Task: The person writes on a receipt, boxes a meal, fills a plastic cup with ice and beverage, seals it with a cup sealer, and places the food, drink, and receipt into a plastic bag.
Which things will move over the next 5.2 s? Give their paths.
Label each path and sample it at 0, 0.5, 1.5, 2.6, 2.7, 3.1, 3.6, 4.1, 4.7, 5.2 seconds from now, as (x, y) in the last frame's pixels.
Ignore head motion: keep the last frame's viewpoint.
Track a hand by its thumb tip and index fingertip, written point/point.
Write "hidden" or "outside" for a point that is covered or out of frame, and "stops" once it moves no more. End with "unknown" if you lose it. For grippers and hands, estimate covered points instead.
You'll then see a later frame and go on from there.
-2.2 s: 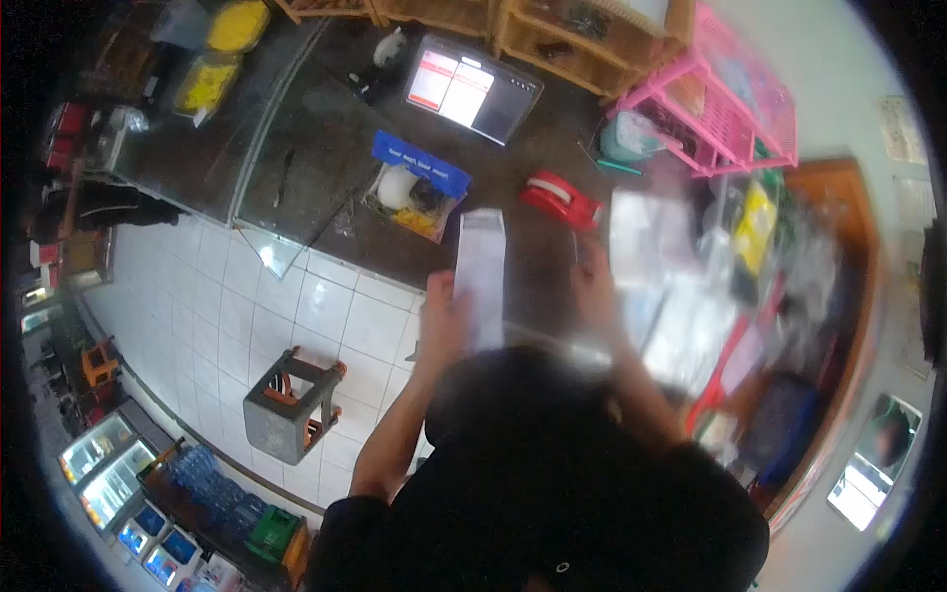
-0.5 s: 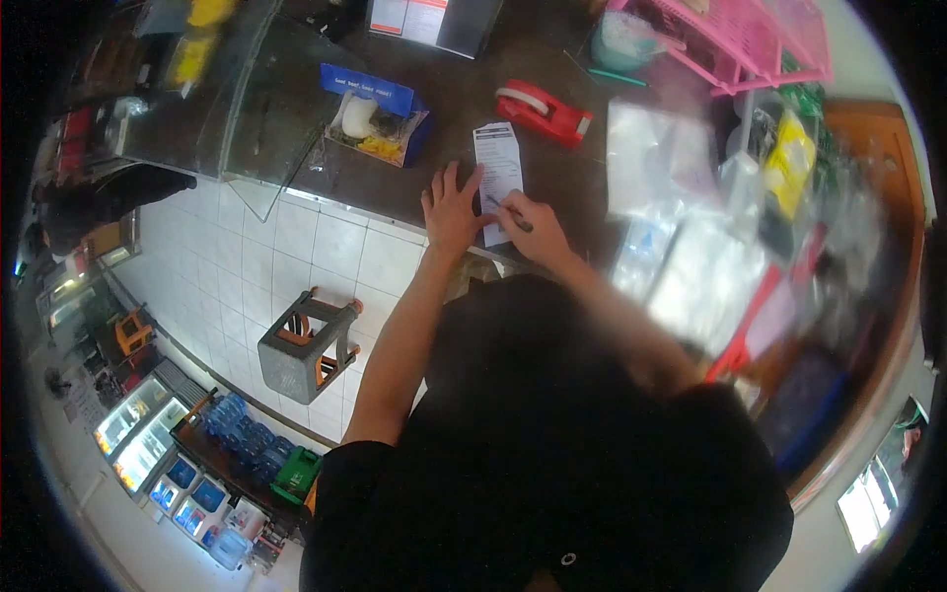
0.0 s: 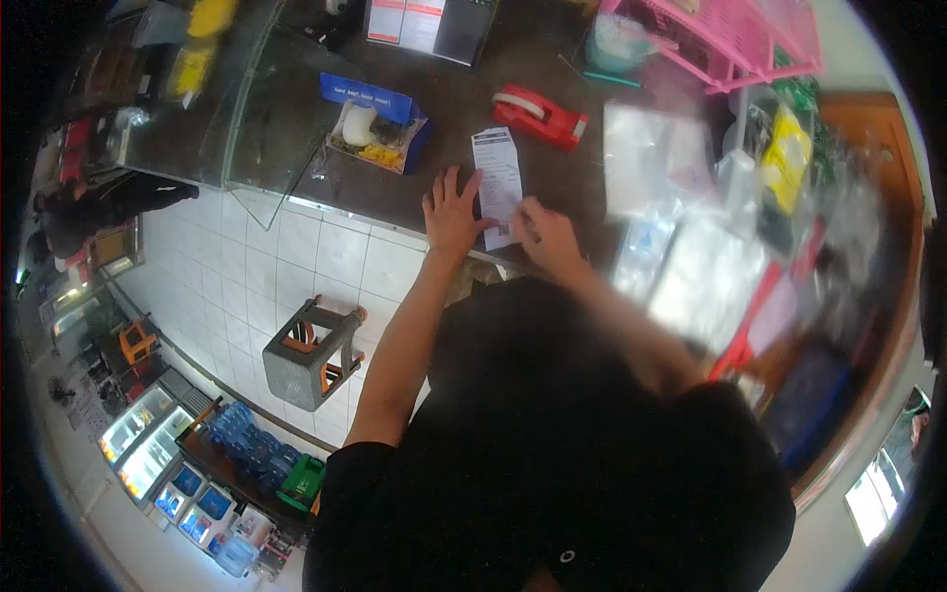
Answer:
pen: (528, 225) (540, 196) (540, 196) (540, 196) (540, 196) (540, 196) (540, 196) hidden hidden hidden
blue cardboard meal box: (373, 126) (373, 126) (391, 213) (414, 219) (412, 220) (405, 189) (407, 191) (376, 209) (398, 218) (441, 192)
left hand: (491, 221)/(477, 171) (355, 106)/(346, 62) (344, 250)/(341, 224) (355, 244)/(370, 246) (330, 240)/(351, 239) (353, 177)/(361, 172) (368, 175)/(363, 179) (364, 227)/(378, 223) (364, 245)/(388, 230) (398, 212)/(421, 205)
right hand: (521, 224)/(519, 207) (597, 243)/(603, 209) (446, 269)/(434, 235) (451, 277)/(447, 263) (449, 271)/(452, 248) (428, 176)/(460, 154) (443, 176)/(460, 165) (429, 199)/(429, 183) (584, 126)/(573, 126) (552, 165)/(555, 169)

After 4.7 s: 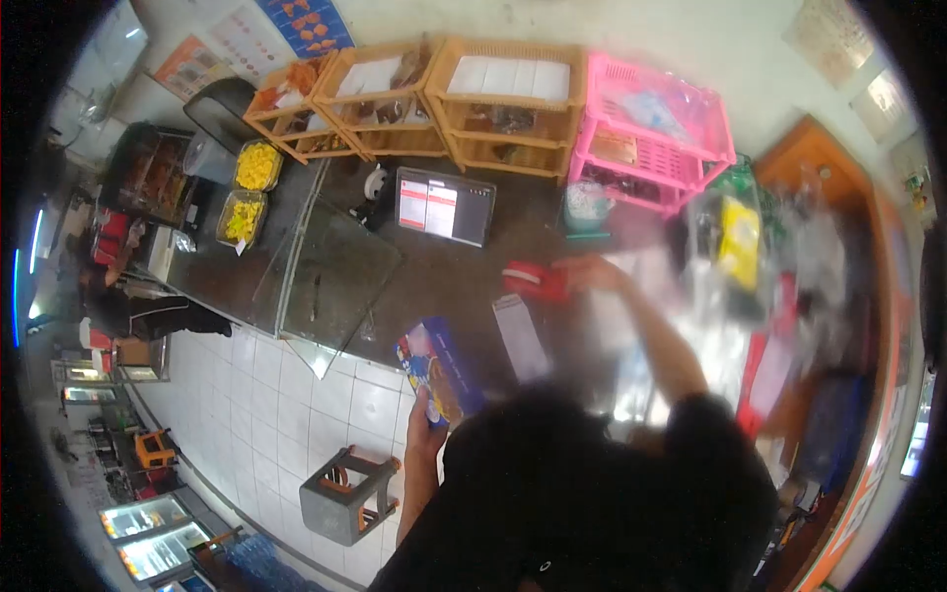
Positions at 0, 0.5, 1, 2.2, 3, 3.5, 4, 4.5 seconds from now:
blue cardboard meal box: (440, 371) (474, 350) (480, 369) hidden hidden hidden hidden hidden
left hand: (422, 389)/(438, 378) (447, 364)/(462, 359) (453, 377)/(474, 373) (357, 580)/(362, 577) unknown
right hand: (571, 282)/(564, 283) (549, 320)/(552, 322) (496, 374)/(506, 374) (408, 449)/(407, 445) unknown

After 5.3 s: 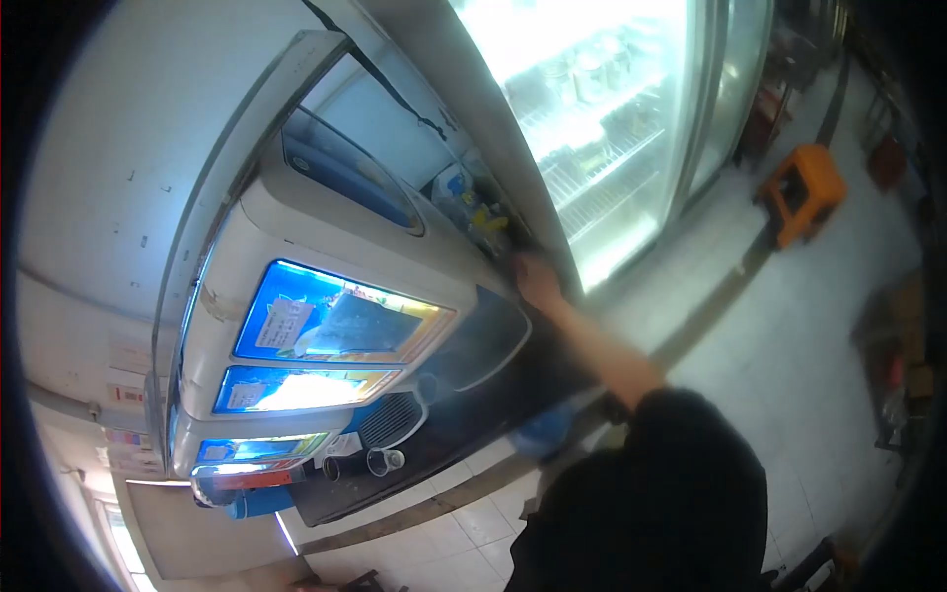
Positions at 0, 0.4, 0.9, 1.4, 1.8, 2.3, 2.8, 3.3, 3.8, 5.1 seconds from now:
clear plastic cup: hidden hidden hidden (511, 401) (467, 493) (468, 542) (524, 511) (492, 501) hidden hidden
stack of clear plastic cups: hidden hidden (516, 270) (548, 424) (500, 479) (475, 533) (506, 413) (530, 295) hidden hidden
left hand: (515, 519)/(516, 519) (524, 520)/(525, 520) (549, 520)/(547, 520) (525, 407)/(496, 385) (485, 503)/(450, 479) (480, 553)/(465, 535) (543, 527)/(518, 492) (496, 503)/(475, 488) outside (360, 588)/outside
right hand: (521, 266)/(520, 262) (497, 236)/(501, 226) (516, 279)/(522, 251) (543, 426)/(544, 386) (490, 487)/(485, 482) (478, 537)/(478, 533) (539, 513)/(542, 507) (537, 283)/(531, 279) (560, 315)/(556, 300) (224, 493)/(220, 487)

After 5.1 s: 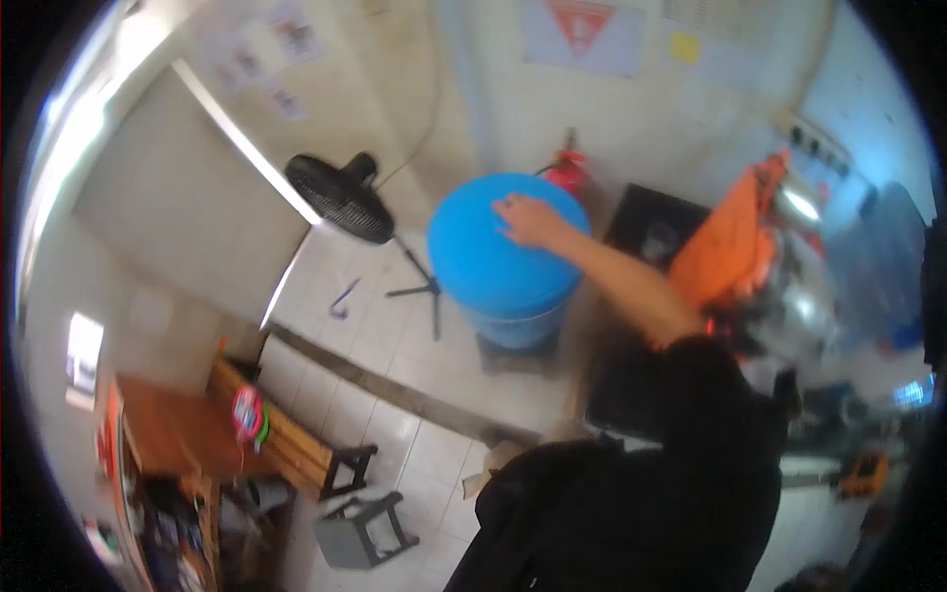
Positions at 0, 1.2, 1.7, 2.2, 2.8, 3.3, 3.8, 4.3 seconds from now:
clear plastic cup: hidden (375, 391) (380, 299) (460, 260) (429, 238) (429, 238) (433, 241) (425, 229)
blue ice bucket lid: (506, 240) (701, 182) (696, 189) stops
metal ice scoop: hidden (479, 324) (507, 306) (509, 301) (480, 284) (492, 302) (486, 305) (506, 316)
left hand: (488, 529)/(472, 535) (382, 394)/(371, 394) (389, 297)/(368, 297) (477, 271)/(460, 240) (449, 240)/(417, 229) (452, 235)/(422, 222) (448, 240)/(421, 227) (441, 236)/(412, 217)
right hand: (507, 231)/(501, 211) (699, 175)/(716, 178) (490, 252)/(489, 250) (487, 263)/(489, 264) (471, 253)/(472, 254) (474, 256)/(481, 259) (483, 271)/(491, 270) (507, 264)/(511, 271)

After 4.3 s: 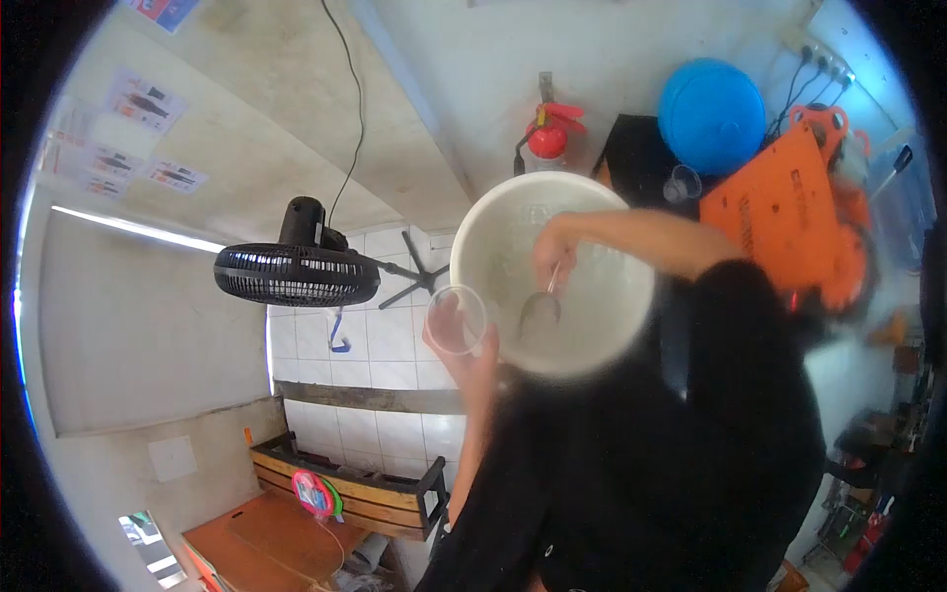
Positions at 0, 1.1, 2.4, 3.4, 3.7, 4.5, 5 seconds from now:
clear plastic cup: (459, 320) (449, 278) (531, 280) (494, 277) (466, 274) (454, 392) (632, 480)
blue ice bucket lid: (710, 115) (710, 115) (710, 115) (703, 110) (699, 109) (556, 205) (595, 311)
metal ice scoop: (540, 311) hidden (560, 244) (483, 262) (483, 262) (483, 262) hidden
left hand: (487, 323)/(431, 308) (487, 273)/(427, 268) (544, 305)/(513, 261) (530, 284)/(473, 254) (501, 275)/(439, 251) (493, 402)/(422, 373) (647, 489)/(616, 457)
right hand: (551, 288)/(557, 294) (521, 287)/(517, 284) (574, 234)/(589, 235) (714, 124)/(741, 135) (705, 101)/(723, 105) (590, 181)/(603, 151) (651, 397)/(660, 359)

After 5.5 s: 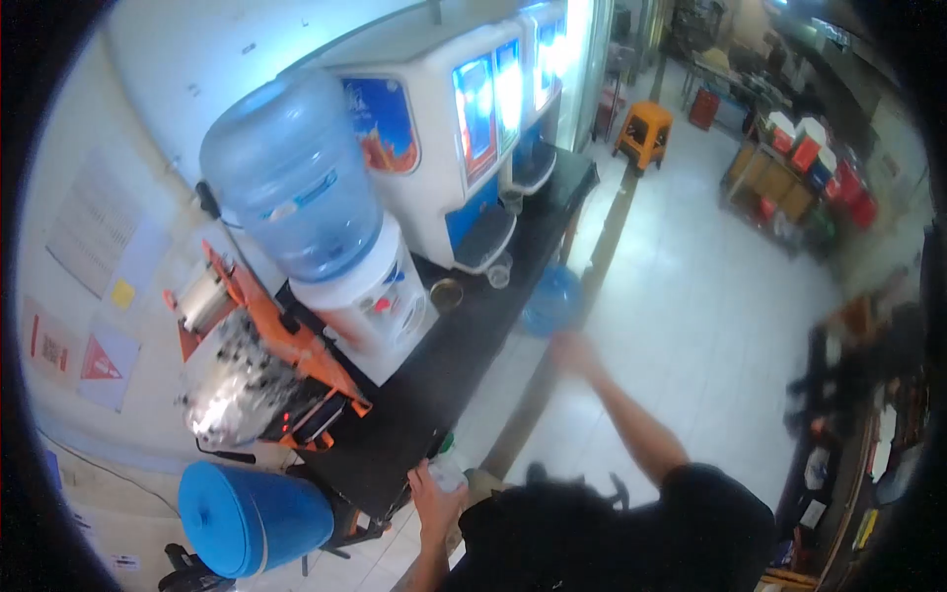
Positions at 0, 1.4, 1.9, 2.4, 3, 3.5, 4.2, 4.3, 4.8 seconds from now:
clear plastic cup: (445, 475) (607, 303) (606, 333) hidden hidden hidden hidden hidden (583, 323)
small mixing cup with stirrer: hidden (566, 114) (565, 131) (544, 120) (546, 116) stops
left hand: (463, 483)/(425, 458) (620, 302)/(594, 311) (614, 329)/(594, 345) (612, 347)/(591, 362) (609, 345)/(587, 359) (607, 345)/(585, 358) (609, 347)/(587, 360) (609, 347)/(587, 361) (593, 325)/(571, 329)
right hand: (554, 342)/(555, 340) (571, 123)/(572, 124) (566, 132)/(559, 124) (540, 119)/(541, 113) (541, 116)/(544, 108) stops

